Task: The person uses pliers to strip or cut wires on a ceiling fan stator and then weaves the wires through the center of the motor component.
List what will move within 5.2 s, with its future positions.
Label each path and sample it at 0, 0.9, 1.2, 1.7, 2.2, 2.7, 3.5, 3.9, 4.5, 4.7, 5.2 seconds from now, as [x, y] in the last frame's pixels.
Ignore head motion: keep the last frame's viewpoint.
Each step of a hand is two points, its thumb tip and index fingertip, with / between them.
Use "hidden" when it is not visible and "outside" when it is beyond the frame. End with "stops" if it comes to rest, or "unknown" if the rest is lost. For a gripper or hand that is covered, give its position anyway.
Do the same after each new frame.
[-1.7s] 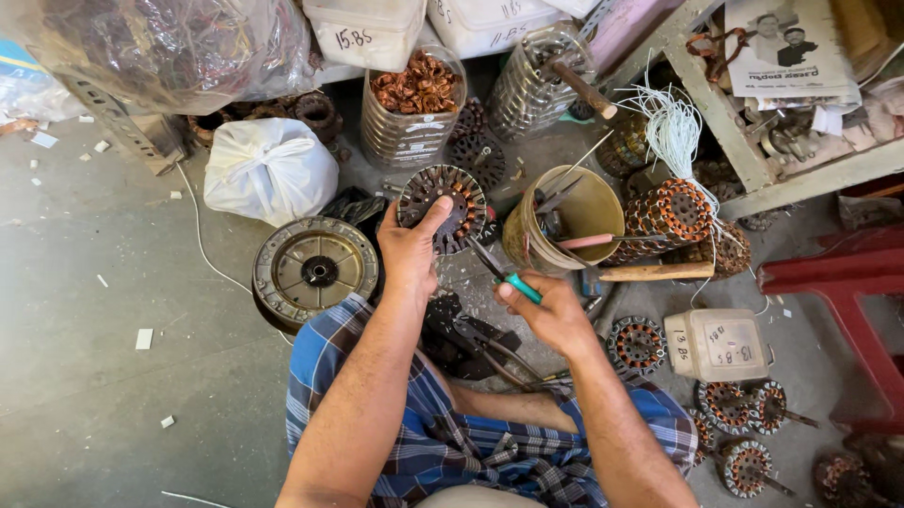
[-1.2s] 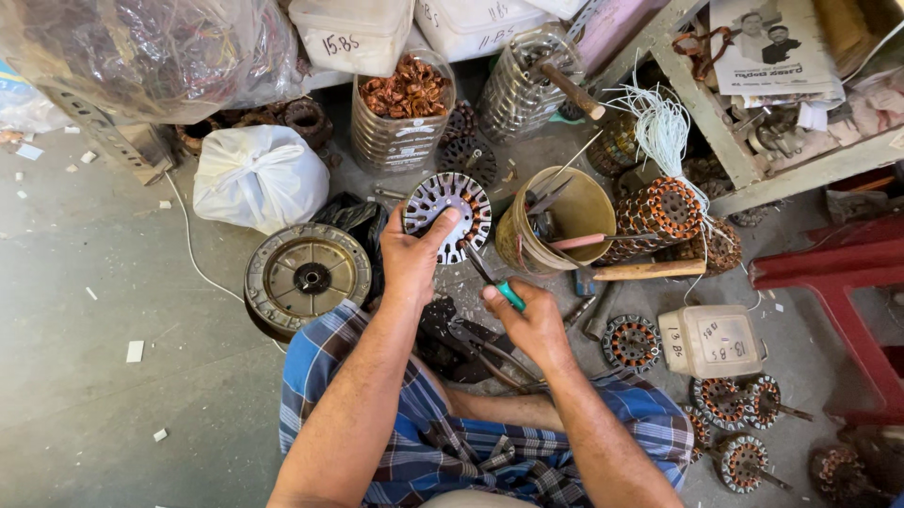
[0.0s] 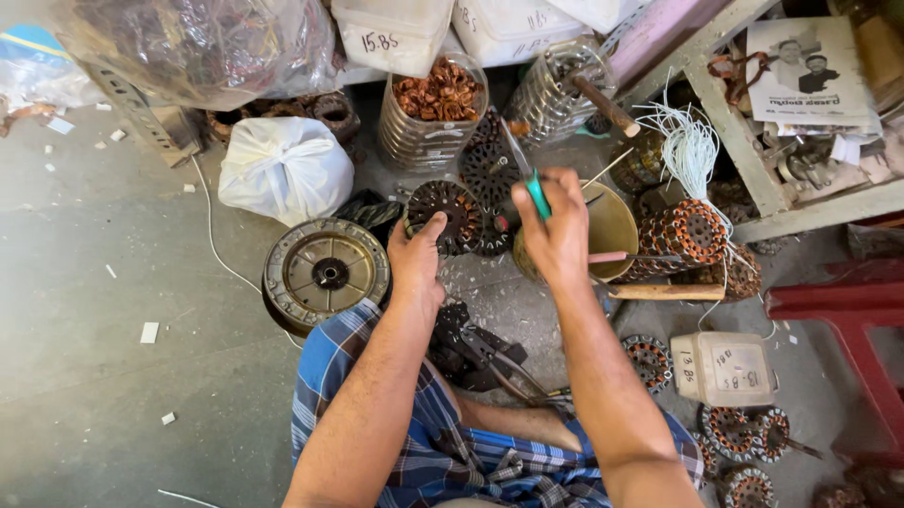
round slotted fan stator: [444, 217] [465, 220] [478, 224] [503, 234] [455, 220] [456, 215] [465, 230] [462, 225] [454, 213] [454, 217] [467, 223]
teal-handled pliers: [530, 175] [521, 293] [508, 298] [495, 353] [527, 194] [510, 176] [508, 290] [535, 216] [504, 122] [529, 174] [521, 297]
left hand: [442, 212]/[430, 203] [470, 214]/[453, 202] [485, 224]/[466, 201] [500, 235]/[490, 209] [454, 222]/[441, 218] [445, 202]/[416, 211] [456, 208]/[452, 210] [444, 208]/[445, 209] [454, 207]/[447, 202] [457, 211]/[443, 213] [468, 217]/[454, 210]
right hand: [518, 194]/[528, 192] [522, 302]/[509, 306] [514, 299]/[505, 323] [522, 340]/[509, 379] [518, 214]/[520, 207] [510, 203]/[507, 186] [501, 298]/[510, 320] [527, 232]/[525, 253] [520, 154]/[518, 141] [527, 195]/[522, 186] [519, 313]/[510, 313]

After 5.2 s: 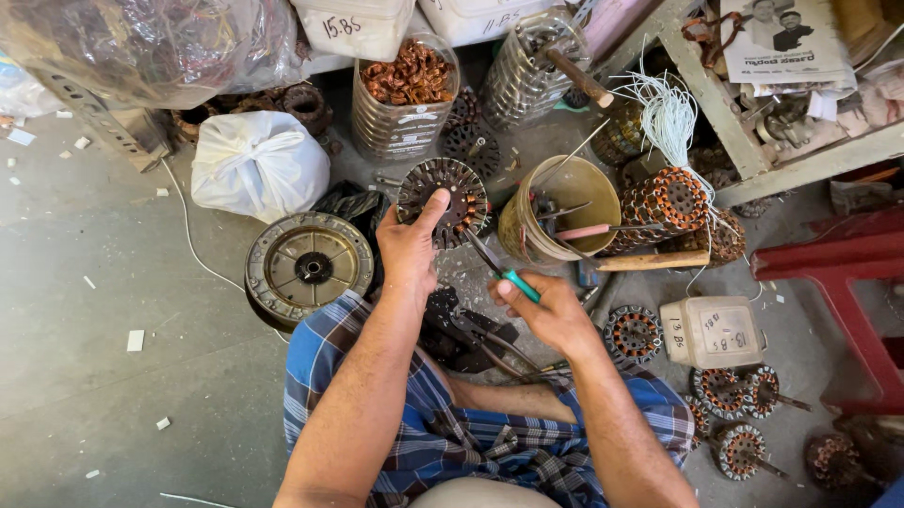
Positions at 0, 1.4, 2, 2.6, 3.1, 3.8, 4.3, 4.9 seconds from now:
round slotted fan stator: [442, 202] [468, 203] [431, 202] [430, 198] [443, 204] [469, 211] [436, 211] [433, 200]
teal-handled pliers: [503, 272] [498, 299] [468, 86] [505, 182] [505, 264] [500, 293] [529, 210] [463, 107]
left hand: [442, 196]/[429, 191] [464, 202]/[457, 191] [433, 204]/[427, 197] [431, 187]/[422, 183] [447, 196]/[433, 187] [468, 208]/[464, 198] [431, 197]/[426, 207] [437, 202]/[428, 195]
right hand: [501, 288]/[494, 289] [522, 298]/[511, 336] [473, 110]/[479, 104] [503, 203]/[493, 202] [500, 278]/[498, 283] [521, 281]/[520, 321] [518, 229]/[517, 226] [483, 136]/[482, 117]

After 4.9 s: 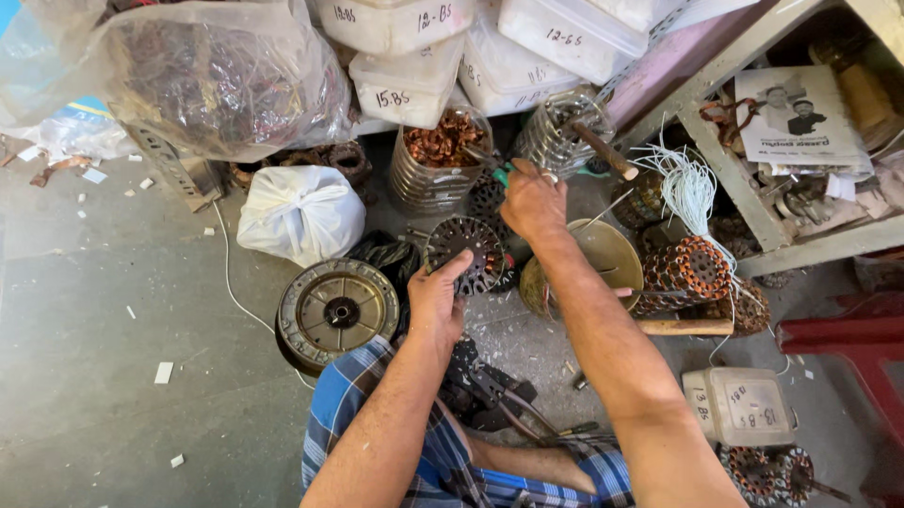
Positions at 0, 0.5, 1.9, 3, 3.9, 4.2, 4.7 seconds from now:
round slotted fan stator: [465, 254] [473, 260] [516, 279] [459, 248] [487, 265] [493, 264] [469, 261]
teal-handled pliers: [496, 169] [545, 306] [527, 372] [516, 190] [534, 332] [526, 334] [564, 308]
left hand: [468, 256]/[460, 248] [470, 251]/[464, 250] [516, 282]/[512, 267] [458, 241]/[449, 239] [489, 260]/[479, 248] [495, 258]/[489, 249] [460, 247]/[458, 252]
right hand: [513, 196]/[513, 179] [544, 324]/[534, 321] [554, 375]/[545, 404] [516, 213]/[516, 206] [528, 337]/[529, 358] [543, 326]/[534, 358] [564, 324]/[552, 342]

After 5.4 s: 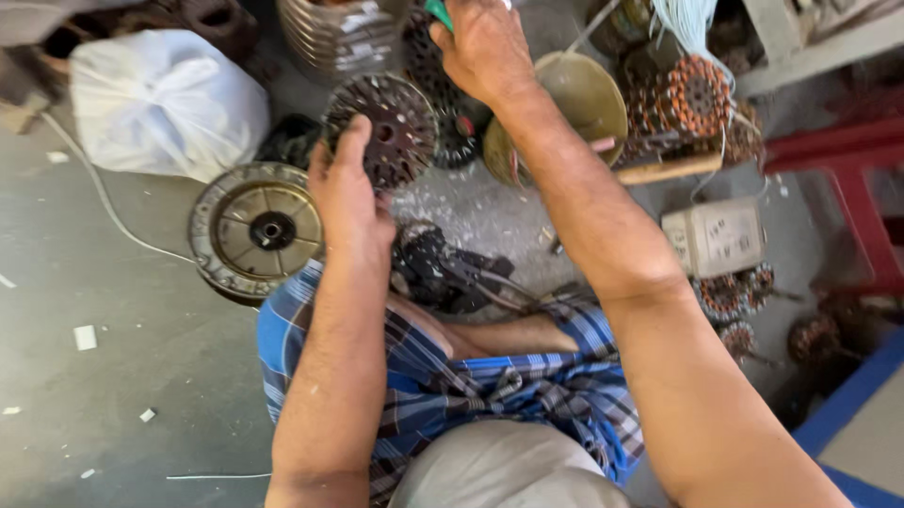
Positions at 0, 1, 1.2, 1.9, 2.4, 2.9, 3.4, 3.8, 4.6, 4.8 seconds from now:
round slotted fan stator: [380, 130] [410, 203] [396, 201] [421, 190] [430, 206] [431, 209] [459, 240] [447, 223] [453, 227] [454, 226]
teal-handled pliers: [436, 10] [513, 280] stops
thin metal pick tool: hidden hidden [616, 266] [555, 302] [521, 256] [524, 256] [536, 284] [551, 266] [522, 272] [513, 269]
left hand: [360, 127]/[351, 127] [390, 178]/[385, 179] [373, 175]/[378, 174] [409, 161]/[397, 158] [414, 172]/[416, 171] [417, 175]/[420, 174] [465, 207]/[463, 193] [452, 190]/[445, 176] [447, 188]/[450, 184] [450, 192]/[449, 184]
right hand: [438, 46]/[454, 30] [641, 240]/[639, 237] [605, 261]/[605, 257] [553, 313]/[540, 289] [532, 269]/[519, 251] [530, 269]/[520, 256] [545, 293]/[528, 282] [563, 284]/[552, 266] [531, 283]/[520, 269] [521, 282]/[508, 269]

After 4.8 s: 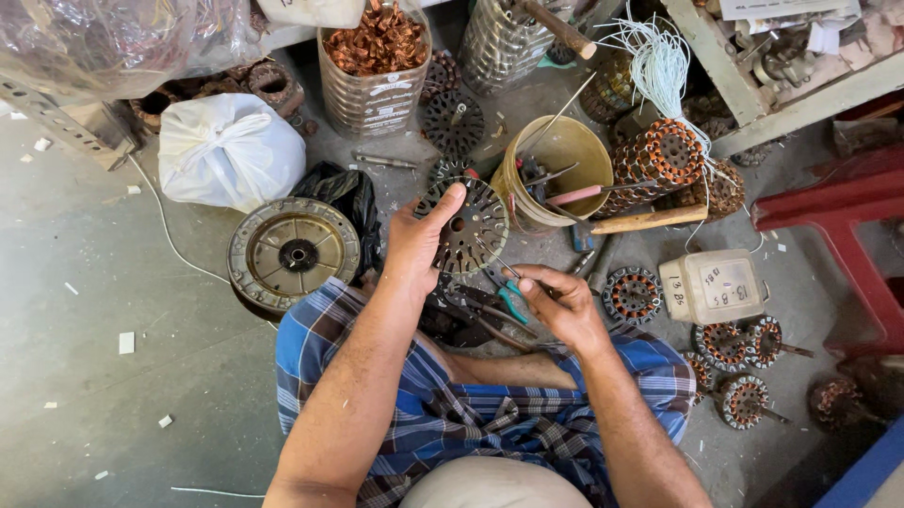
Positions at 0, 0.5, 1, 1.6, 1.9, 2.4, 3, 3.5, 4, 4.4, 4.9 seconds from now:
round slotted fan stator: [460, 224] [461, 220] [450, 211] [454, 208] [452, 213] [456, 213] [447, 201] stops
thin metal pick tool: [514, 274] [514, 275] [494, 282] [491, 281] [505, 282] [489, 279] [493, 276] [486, 272] [485, 267] [485, 272] [486, 274]
left hand: [458, 190]/[457, 188] [448, 188]/[447, 183] [437, 180]/[436, 183] [444, 185]/[433, 189] [439, 183]/[437, 185] [442, 192]/[441, 191] [444, 187]/[435, 182] [449, 190]/[439, 186] [442, 190]/[431, 187] [437, 189]/[428, 185] [439, 184]/[438, 186]
right hand: [521, 285]/[510, 274] [516, 287]/[507, 268] [507, 301]/[498, 282] [498, 297]/[489, 279] [513, 297]/[505, 278] [490, 295]/[483, 273] [502, 296]/[493, 279] [490, 288]/[480, 269] stops

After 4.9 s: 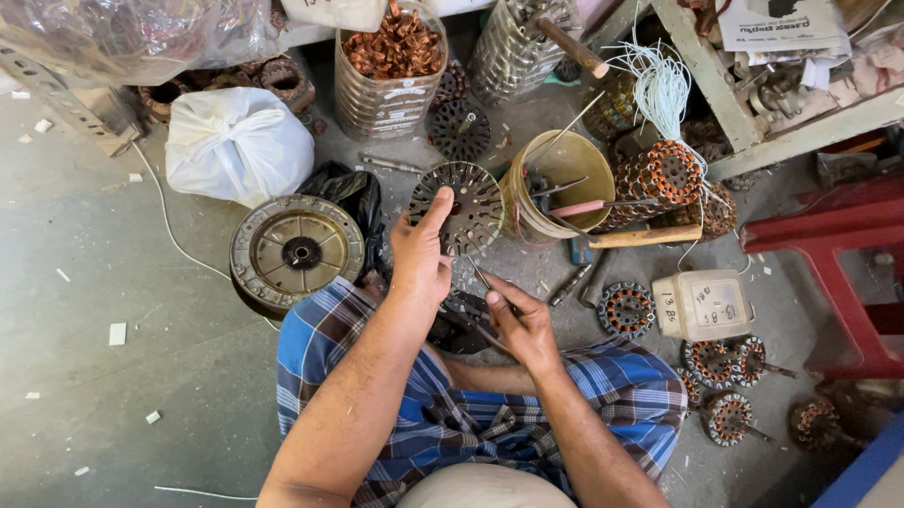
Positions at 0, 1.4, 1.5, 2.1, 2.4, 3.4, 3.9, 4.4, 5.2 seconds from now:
thin metal pick tool: [484, 281] [512, 274] [512, 267] [510, 278] [503, 282] [497, 287] [500, 282] [492, 284] [487, 281]
left hand: [446, 190]/[444, 192] [474, 208]/[447, 192] [470, 208]/[446, 193] [468, 206]/[446, 194] [464, 205]/[441, 188] [467, 203]/[457, 190] [457, 200]/[444, 191] [436, 188]/[425, 181] [452, 198]/[441, 194]
right hand: [490, 298]/[485, 276] [516, 288]/[512, 267] [518, 287]/[514, 266] [512, 293]/[503, 270] [508, 297]/[500, 273] [510, 302]/[498, 285] [510, 301]/[500, 282] [507, 310]/[499, 289] [493, 300]/[485, 280]

